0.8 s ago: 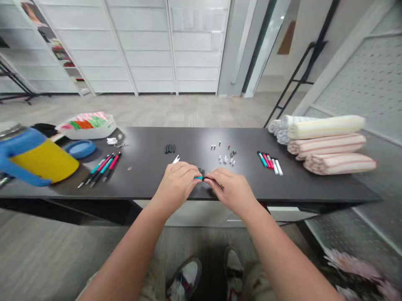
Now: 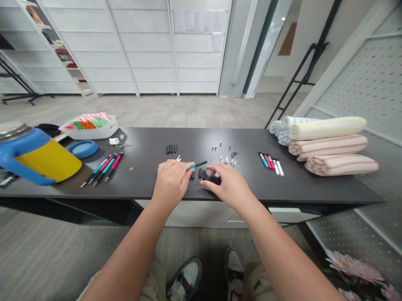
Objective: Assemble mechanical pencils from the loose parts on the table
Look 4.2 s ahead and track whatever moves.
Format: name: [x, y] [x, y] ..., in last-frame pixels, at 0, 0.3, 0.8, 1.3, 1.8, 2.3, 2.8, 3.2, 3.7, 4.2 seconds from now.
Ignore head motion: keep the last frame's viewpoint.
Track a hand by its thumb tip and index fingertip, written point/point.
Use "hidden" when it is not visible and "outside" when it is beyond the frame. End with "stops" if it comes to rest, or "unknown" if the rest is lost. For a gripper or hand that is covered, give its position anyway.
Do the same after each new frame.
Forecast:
teal mechanical pencil body: [193, 167] [192, 168] [195, 169] [197, 171] [199, 173] [198, 176] [196, 172] [197, 174] stops
black pencil grip sleeve: [204, 175] [206, 174] [228, 162] [219, 165] [219, 166] [210, 173] [212, 169] [210, 173] [209, 175] [208, 175]
left hand: [192, 172]/[195, 167] [192, 171]/[194, 167] [194, 173]/[196, 169] [196, 175]/[199, 171] [198, 177]/[201, 173] [198, 179]/[202, 176] [196, 176]/[199, 172] [196, 178]/[200, 175] stops
right hand: [204, 182]/[206, 170] [204, 178]/[206, 173] [222, 164]/[229, 163] [216, 168]/[221, 162] [215, 169]/[220, 165] [212, 176]/[219, 173] [222, 168]/[229, 162] [218, 173]/[227, 164] [215, 177]/[224, 165] [213, 178]/[224, 165]

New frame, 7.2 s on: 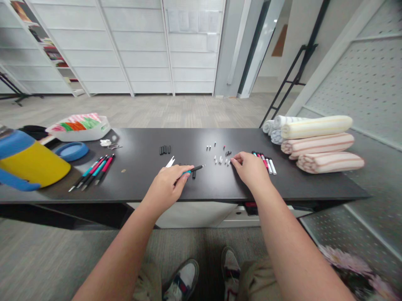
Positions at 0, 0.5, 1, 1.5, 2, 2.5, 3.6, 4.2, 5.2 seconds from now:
teal mechanical pencil body: [188, 171] [190, 173] [192, 176] [191, 175] [192, 176] [188, 172] [158, 169] [189, 169] [195, 173]
black pencil grip sleeve: [197, 168] [200, 171] [200, 175] [200, 175] [200, 175] [202, 174] [166, 181] hidden hidden
silver pencil cone tip: [231, 161] [209, 170] [208, 175] [207, 175] hidden hidden [171, 188] hidden hidden
small silver pencil end cap: hidden hidden hidden hidden hidden [214, 145] [214, 145] [214, 143] [203, 173]
left hand: [188, 176]/[193, 169] [188, 177]/[195, 171] [191, 180]/[198, 174] [190, 178]/[194, 173] [190, 179]/[195, 174] [189, 175]/[182, 156] [145, 151]/[153, 149] [188, 173]/[192, 163] [193, 176]/[191, 173]
right hand: [233, 159]/[234, 161] [209, 173]/[208, 171] [207, 176]/[206, 176] [207, 177]/[205, 177] [207, 177]/[207, 183] [210, 175]/[209, 183] [210, 162]/[207, 167] [217, 145]/[215, 145] [206, 176]/[204, 173]

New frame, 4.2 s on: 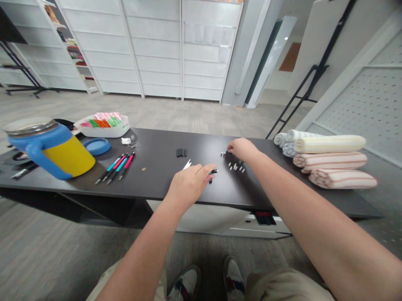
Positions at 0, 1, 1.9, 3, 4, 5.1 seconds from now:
teal mechanical pencil body: [211, 172] [213, 176] [213, 177] [213, 177] [212, 176] [157, 150]
small silver pencil end cap: [227, 150] [221, 178] [221, 178] [221, 179] [222, 177] hidden
left hand: [211, 176]/[213, 167] [211, 180]/[209, 176] [211, 180]/[210, 176] [210, 181]/[211, 177] [211, 179]/[212, 176] [162, 152]/[160, 152]
right hand: [231, 151]/[229, 151] [225, 180]/[223, 178] [223, 180]/[220, 183] [223, 182]/[221, 184] [224, 182]/[223, 186] [219, 187]/[221, 190]

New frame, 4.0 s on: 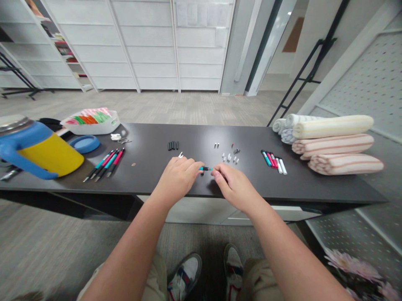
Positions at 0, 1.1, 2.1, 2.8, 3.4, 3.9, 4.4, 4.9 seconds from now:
teal mechanical pencil body: [202, 169] [140, 145] hidden [118, 161] stops
white pencil barrel: [283, 166] [283, 166] [283, 166] [285, 166] [231, 157] [183, 160] stops
left hand: [200, 172]/[202, 168] [146, 146]/[145, 146] [138, 152]/[135, 153] [164, 161]/[161, 164] [181, 161]/[183, 151] [180, 162]/[184, 161] stops
right hand: [214, 174]/[214, 178] [209, 179]/[212, 182] [225, 166]/[224, 170] [285, 170]/[287, 174] [238, 163]/[237, 163] [235, 160]/[236, 158] [241, 161]/[243, 163] [239, 161]/[234, 156]

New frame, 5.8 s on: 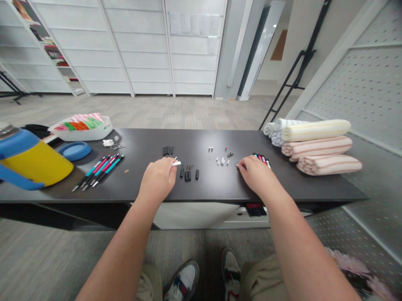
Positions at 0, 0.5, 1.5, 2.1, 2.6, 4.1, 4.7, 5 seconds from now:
white pencil barrel: [176, 164] [177, 165] [178, 165] [178, 165] [178, 165] [188, 170] [186, 168] [173, 166]
left hand: [173, 167]/[175, 165] [175, 167]/[176, 166] [175, 168]/[177, 167] [176, 168]/[177, 168] [176, 168]/[177, 168] [193, 174]/[185, 174] [189, 170]/[185, 173] [153, 151]/[162, 164]
right hand: [241, 166]/[239, 168] [238, 172]/[235, 172] [224, 159]/[222, 161] [221, 159]/[219, 161] [221, 159]/[220, 160] [198, 174]/[195, 174] [202, 174]/[191, 165] [202, 173]/[194, 169]

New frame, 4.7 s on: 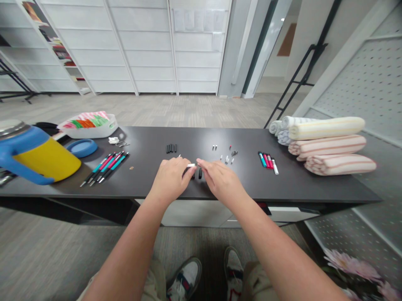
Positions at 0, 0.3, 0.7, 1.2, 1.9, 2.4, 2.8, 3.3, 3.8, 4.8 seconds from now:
white pencil barrel: [190, 166] [177, 163] [152, 157] [155, 161] [161, 167] [163, 168] [188, 175] [200, 171] [204, 173] [206, 176]
thin white lead tube: hidden hidden hidden [173, 167] [173, 167] [174, 160] [197, 176] [225, 159] [220, 175] [217, 176]
left hand: [193, 168]/[189, 170] [157, 148]/[166, 161] [151, 150]/[156, 161] [167, 163]/[161, 168] [165, 171]/[163, 176] [167, 172]/[166, 176] [192, 179]/[192, 182] [202, 173]/[205, 177] [205, 176]/[209, 179] [206, 177]/[212, 179]
right hand: [207, 172]/[195, 162] [206, 171]/[198, 167] [205, 171]/[201, 172] [201, 175]/[199, 171] [201, 175]/[200, 173] [202, 174]/[199, 171] [202, 177]/[198, 174] [228, 162]/[225, 160] [214, 179]/[211, 176] [213, 177]/[212, 179]

